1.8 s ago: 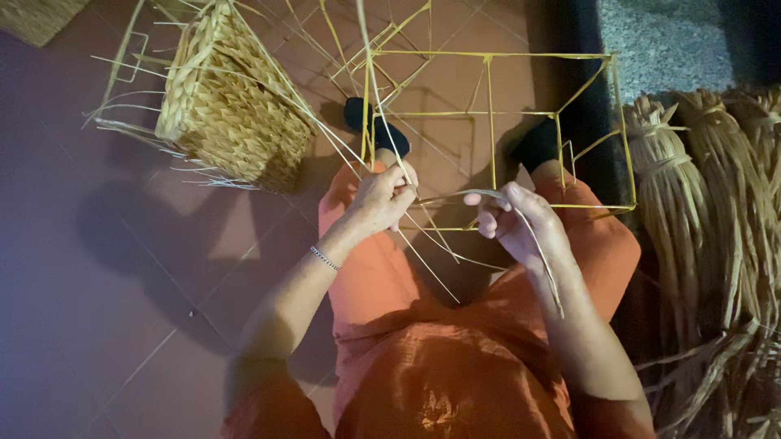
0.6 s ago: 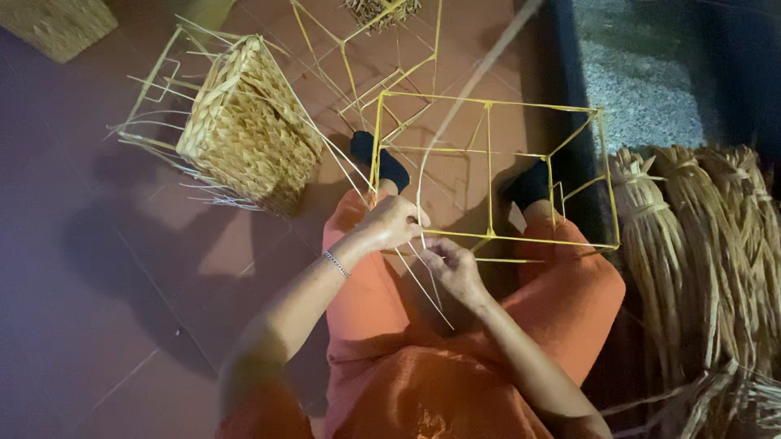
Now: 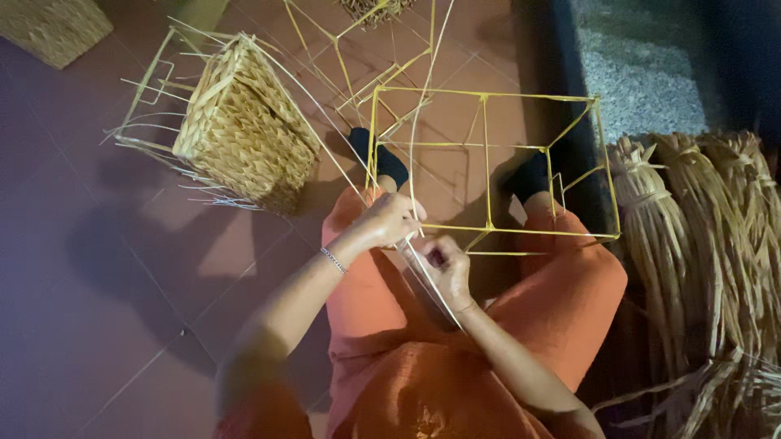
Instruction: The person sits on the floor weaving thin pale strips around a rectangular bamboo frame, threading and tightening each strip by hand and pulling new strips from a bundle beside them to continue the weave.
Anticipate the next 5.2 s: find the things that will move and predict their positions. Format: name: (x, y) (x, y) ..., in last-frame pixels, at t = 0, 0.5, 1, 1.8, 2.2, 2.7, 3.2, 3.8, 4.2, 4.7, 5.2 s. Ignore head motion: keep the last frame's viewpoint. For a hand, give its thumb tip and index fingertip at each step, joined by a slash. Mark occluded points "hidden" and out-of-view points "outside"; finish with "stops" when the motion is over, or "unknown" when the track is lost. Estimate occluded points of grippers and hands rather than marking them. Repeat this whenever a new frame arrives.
rectangular yellow basket frame: (488, 168) (485, 165) (486, 165) (484, 163) (484, 161) (484, 161) (484, 163) (486, 164) (484, 170) (471, 176) (470, 174)
thin pale strip: (419, 110) (386, 114) (425, 116) (410, 110) (447, 112) (412, 109) (434, 113) (373, 119) (365, 121) (346, 149) (351, 163)
flat tan wrapping strip: (425, 268) (423, 243) (428, 248) (458, 182) (432, 234) (470, 247) (460, 208) (436, 240) (447, 264) (442, 255) (442, 255)
left hand: (422, 220)/(426, 216) (420, 224)/(427, 205) (416, 227)/(431, 202) (418, 225)/(424, 220) (421, 225)/(421, 230) (423, 225)/(425, 203) (421, 224)/(433, 219) (381, 202)/(378, 179) (419, 235)/(431, 230) (408, 237)/(422, 234) (408, 238)/(420, 232)
right hand: (400, 242)/(418, 245) (423, 243)/(421, 244) (428, 247)/(436, 265) (489, 170)/(460, 182) (435, 236)/(441, 221) (463, 217)/(452, 232) (493, 180)/(448, 197) (431, 249)/(436, 258) (460, 283)/(462, 278) (753, 380)/(740, 381) outside

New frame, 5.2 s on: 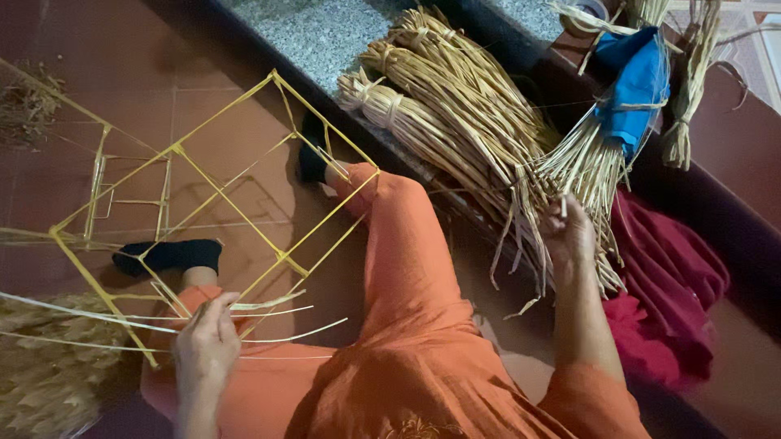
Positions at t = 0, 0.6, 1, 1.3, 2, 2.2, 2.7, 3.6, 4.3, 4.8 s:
rectangular yellow basket frame: (225, 210) (232, 208) (240, 202) (235, 196) stops
thin pale strip: (85, 313) (59, 307) outside outside stops
thin pale strip: (569, 189) (502, 201) (343, 154) (169, 148) (77, 179) (5, 158) outside outside (131, 352) outside
left hand: (226, 312)/(233, 295) (230, 307)/(236, 291) (239, 297)/(233, 280) (257, 256)/(254, 236) (194, 249)/(182, 235) (165, 234)/(156, 221) outside outside (164, 387)/(140, 348) (8, 425)/outside
right hand: (562, 181)/(559, 190) (421, 254)/(419, 256) (345, 290)/(344, 280) (318, 297)/(305, 295) (288, 289)/(286, 294) (285, 285)/(287, 287) (294, 274)/(292, 274) (268, 190)/(261, 200) (225, 208)/(210, 208) (259, 242)/(245, 243)

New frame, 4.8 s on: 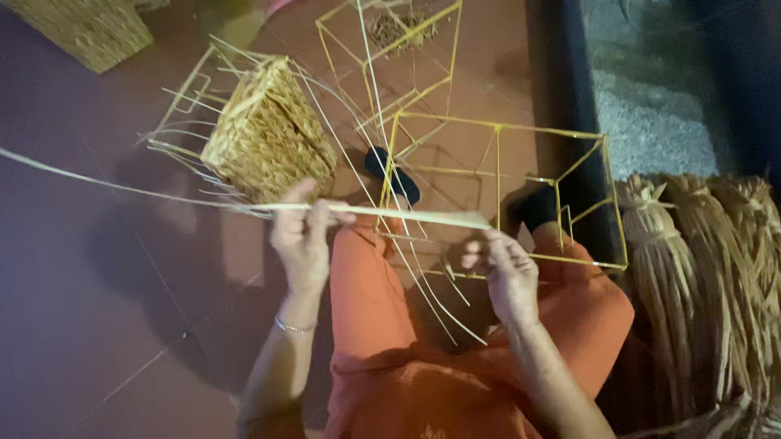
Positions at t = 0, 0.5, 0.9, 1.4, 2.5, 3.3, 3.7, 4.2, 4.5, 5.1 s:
thin pale strip: (244, 207) (255, 208) (320, 255) (397, 262) (380, 279) (369, 296) (372, 274) (295, 272) (261, 302) (387, 360)
left hand: (321, 201)/(318, 183) (316, 203)/(316, 193) (310, 253)/(331, 253) (437, 251)/(437, 238) (443, 252)/(449, 242) (448, 249)/(449, 245) (439, 252)/(429, 228) (382, 386)/(385, 388) (383, 362)/(386, 357) (379, 362)/(379, 356)
right hand: (494, 241)/(484, 232) (470, 259)/(465, 245) (485, 233)/(477, 227) (460, 247)/(455, 236) (458, 250)/(455, 249) (458, 249)/(453, 250) (462, 231)/(459, 234) (508, 425)/(494, 387) (464, 417)/(463, 386) (450, 206)/(454, 207)

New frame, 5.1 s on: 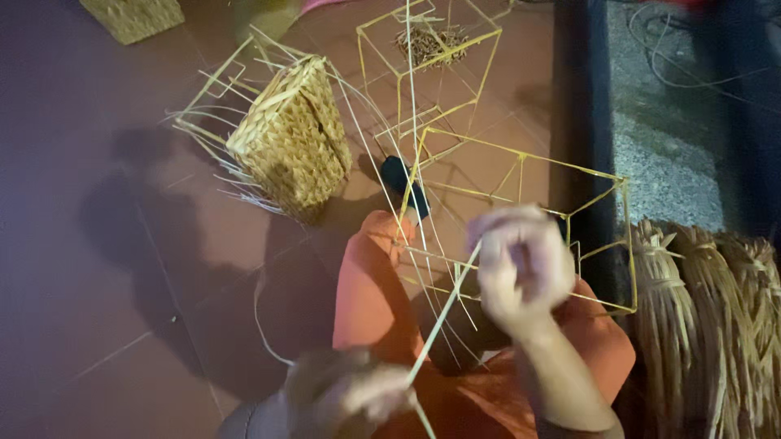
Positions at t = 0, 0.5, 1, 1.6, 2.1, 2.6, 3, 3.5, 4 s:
thin pale strip: (409, 388) (402, 285) (380, 238) (385, 214) (348, 214) (251, 167) (198, 149) (435, 148) (453, 172)
flat tan wrapping strip: (460, 290) (460, 290) (460, 290) (460, 290) (460, 290) (460, 290) (460, 290) (444, 295) (476, 313)
fine pale fibre sliver: (449, 305) (450, 214) (411, 216) (400, 188) (431, 137) (725, 74) hidden hidden hidden
left hand: (395, 386)/(397, 380) (382, 285)/(388, 275) (361, 239)/(361, 233) (369, 227)/(374, 221) (337, 209)/(342, 204) (261, 193)/(263, 181) (298, 183)/(302, 181) (446, 221)/(442, 225) (451, 257)/(444, 254)
right hand: (493, 237)/(497, 239) (524, 139)/(531, 136) (451, 185)/(437, 204) (414, 169)/(420, 162) (477, 103)/(485, 107) (660, 118)/(702, 92) (476, 290)/(477, 290) (438, 300)/(442, 297) (472, 302)/(471, 316)

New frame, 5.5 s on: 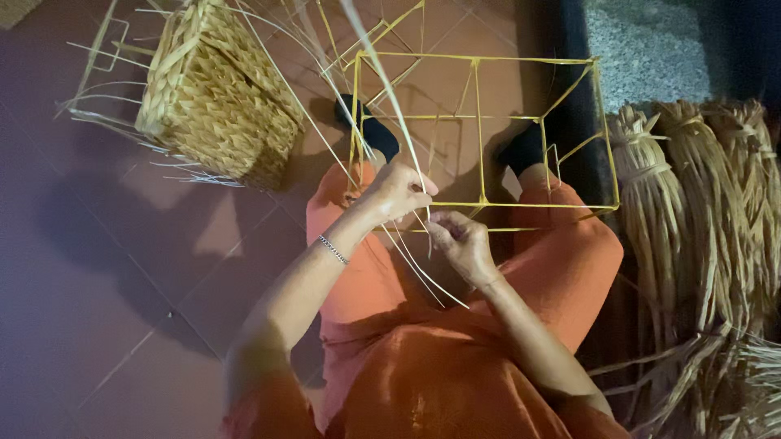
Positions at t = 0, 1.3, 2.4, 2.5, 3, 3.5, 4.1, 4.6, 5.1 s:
rectangular yellow basket frame: (481, 139) (477, 142) (475, 138) (475, 137) (474, 139) (475, 138) (475, 138) (457, 150) (465, 151)
thin pale strip: (393, 98) (413, 84) (458, 72) (468, 71) (450, 70) (480, 73) (398, 88) (317, 101) (340, 132)
flat tan wrapping strip: (430, 232) (451, 265) (467, 202) (457, 208) (478, 228) (466, 206) (443, 221) (451, 241) (451, 241)
left hand: (432, 198)/(437, 189) (428, 200)/(429, 191) (429, 204)/(430, 201) (429, 204)/(429, 207) (432, 208)/(436, 182) (431, 205)/(436, 200) (401, 183)/(395, 165) (401, 213)/(421, 208) (413, 218)/(426, 214)
right hand: (426, 222)/(423, 215) (426, 220)/(424, 226) (484, 165)/(458, 190) (454, 199)/(446, 205) (475, 192)/(461, 205) (483, 191)/(458, 205) (447, 234)/(458, 233) (540, 266)/(540, 267) (776, 373)/(765, 398)

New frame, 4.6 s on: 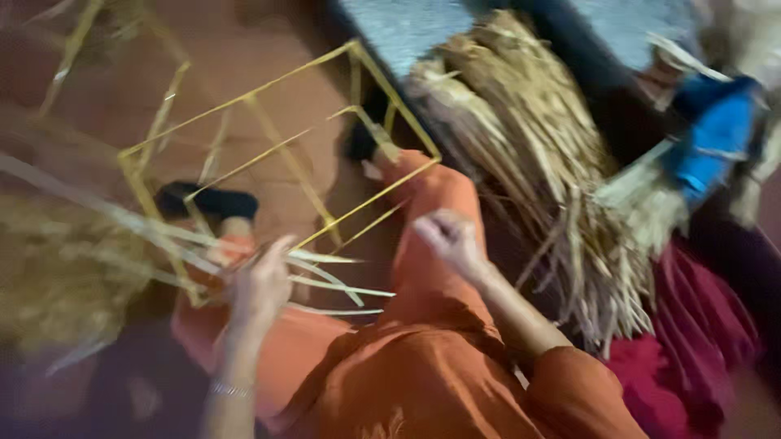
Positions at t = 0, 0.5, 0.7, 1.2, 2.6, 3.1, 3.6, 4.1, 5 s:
rectangular yellow basket frame: (287, 171) (291, 169) (293, 169) (292, 166) (301, 167) (311, 159) (296, 155) (296, 155) (299, 147)
thin pale strip: (110, 210) (153, 225) (144, 224) (139, 217) (155, 215) (60, 171) (103, 188) (103, 188) hidden
thin pale strip: hidden hidden hidden (650, 177) (589, 195) (276, 143) (239, 165) (3, 196) (221, 149)
flat tan wrapping strip: (323, 257) (323, 257) (323, 257) (323, 257) (323, 257) (323, 257) (323, 257) (317, 232) (348, 207)
left hand: (278, 254)/(293, 238) (288, 252)/(298, 241) (285, 253)/(296, 242) (285, 251)/(295, 240) (289, 249)/(300, 237) (308, 238)/(311, 230) (283, 209)/(289, 202) (159, 196)/(174, 177) (294, 208)/(289, 201)
right hand: (418, 221)/(419, 220) (612, 187)/(618, 208) (609, 189)/(617, 204) (618, 185)/(611, 189) (495, 258)/(480, 273) (367, 314)/(373, 321) (383, 322)/(393, 319) (332, 238)/(322, 222) (363, 192)/(365, 208)

